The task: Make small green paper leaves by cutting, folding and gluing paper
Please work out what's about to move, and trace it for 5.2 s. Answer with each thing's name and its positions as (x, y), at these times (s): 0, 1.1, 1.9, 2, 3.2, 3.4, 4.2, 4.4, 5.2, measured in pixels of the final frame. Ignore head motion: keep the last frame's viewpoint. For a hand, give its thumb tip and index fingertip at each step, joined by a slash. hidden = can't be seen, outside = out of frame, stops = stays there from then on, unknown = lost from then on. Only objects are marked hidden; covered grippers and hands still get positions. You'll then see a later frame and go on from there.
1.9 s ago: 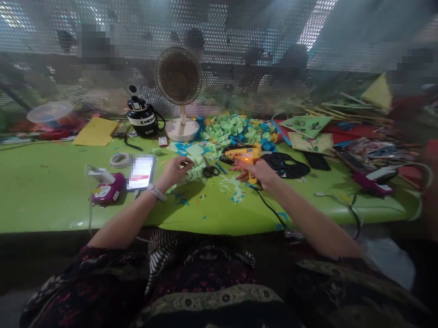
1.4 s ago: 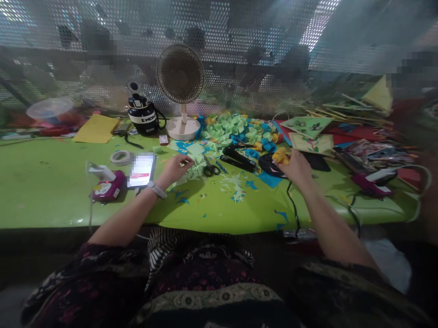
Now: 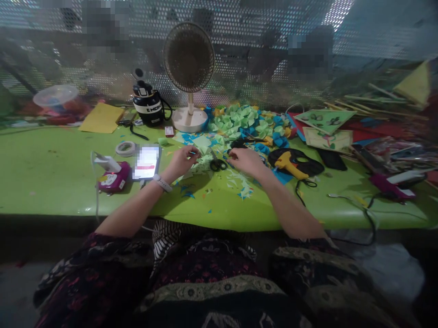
small green paper leaf: (198, 154) (196, 151) (189, 140) (189, 140) (198, 150) (202, 157) (217, 163) stops
left hand: (199, 156)/(198, 155) (198, 153)/(195, 153) (190, 140)/(186, 141) (190, 140)/(186, 141) (199, 150)/(196, 151) (202, 158)/(200, 159) (213, 165)/(216, 164) (213, 166)/(216, 164) (215, 168)/(215, 168)
right hand: (228, 160)/(229, 159) (246, 145)/(244, 146) (256, 139)/(255, 140) (246, 142)/(244, 143) (222, 176)/(219, 177) (221, 175)/(219, 176) (217, 166)/(219, 165) stops

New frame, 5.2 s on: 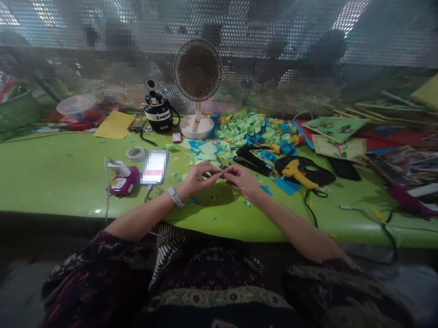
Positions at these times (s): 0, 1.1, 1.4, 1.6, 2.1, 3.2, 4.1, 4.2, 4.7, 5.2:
small green paper leaf: (222, 172) (222, 173) (222, 173) (219, 170) (214, 163) (219, 172) (219, 174) (219, 174) (220, 171) (220, 169)
left hand: (221, 175)/(221, 175) (220, 174)/(220, 176) (220, 173)/(219, 176) (217, 170)/(217, 171) (214, 165)/(213, 166) (215, 180)/(219, 174) (214, 178)/(216, 179) (214, 178)/(216, 179) (218, 171)/(216, 172) (219, 168)/(219, 171)
right hand: (221, 174)/(225, 175) (219, 176)/(223, 177) (219, 177)/(223, 177) (219, 176)/(223, 176) (219, 182)/(215, 181) (223, 178)/(220, 179) (223, 176)/(221, 179) (222, 175)/(221, 178) (224, 176)/(217, 170) (223, 175)/(217, 169)

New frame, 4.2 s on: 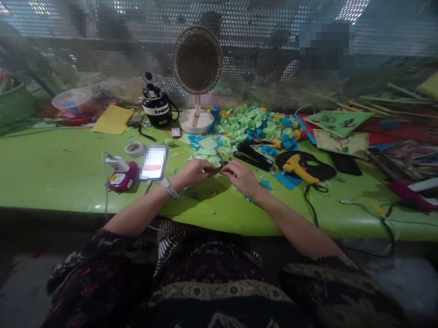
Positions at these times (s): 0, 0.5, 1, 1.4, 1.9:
left hand: (214, 174)/(216, 175) (218, 167)/(216, 168) (219, 163)/(219, 166) (219, 159)/(221, 168) (222, 171)/(222, 171)
right hand: (222, 171)/(221, 173) (224, 171)/(217, 165) (223, 171)/(217, 165) (224, 169)/(220, 168) (223, 166)/(222, 166)

